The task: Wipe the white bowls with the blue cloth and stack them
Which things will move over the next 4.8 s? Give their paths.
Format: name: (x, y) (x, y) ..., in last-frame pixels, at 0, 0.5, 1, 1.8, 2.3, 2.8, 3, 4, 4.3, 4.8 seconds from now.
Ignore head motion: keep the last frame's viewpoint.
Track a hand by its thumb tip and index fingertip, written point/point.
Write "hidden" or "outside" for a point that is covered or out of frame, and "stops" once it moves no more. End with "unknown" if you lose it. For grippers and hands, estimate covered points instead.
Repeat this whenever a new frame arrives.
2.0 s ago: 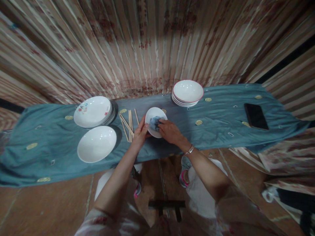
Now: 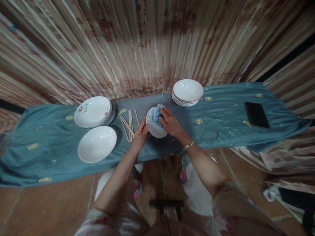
blue cloth: (157, 113) (161, 121) (165, 126) (155, 137) (149, 123) (153, 117) (155, 116) (159, 129) (155, 131) (151, 126)
right hand: (159, 118)/(157, 109) (165, 122)/(161, 117) (169, 129)/(163, 125) (158, 138)/(154, 137) (149, 124)/(149, 127) (153, 115)/(154, 121) (157, 114)/(159, 118) (163, 130)/(158, 131) (159, 133)/(152, 131) (154, 129)/(150, 123)

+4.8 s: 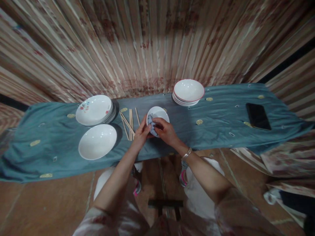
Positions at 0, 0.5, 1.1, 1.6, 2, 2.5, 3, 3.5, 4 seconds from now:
blue cloth: (152, 125) (150, 121) (157, 113) (161, 120) (160, 128) (155, 132) (151, 123) (152, 122) (155, 110)
right hand: (154, 128)/(150, 122) (153, 126)/(146, 118) (156, 123)/(153, 113) (163, 126)/(158, 123) (162, 132)/(155, 129) (157, 132)/(147, 126) (153, 127)/(149, 120) (154, 127)/(147, 120) (154, 123)/(149, 111)

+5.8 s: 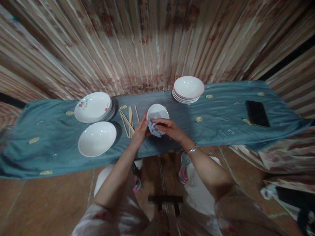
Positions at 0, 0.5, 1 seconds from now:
blue cloth: (155, 128) (152, 118) (156, 113)
right hand: (154, 127)/(149, 123) (151, 124)/(147, 113) (155, 126)/(149, 117)

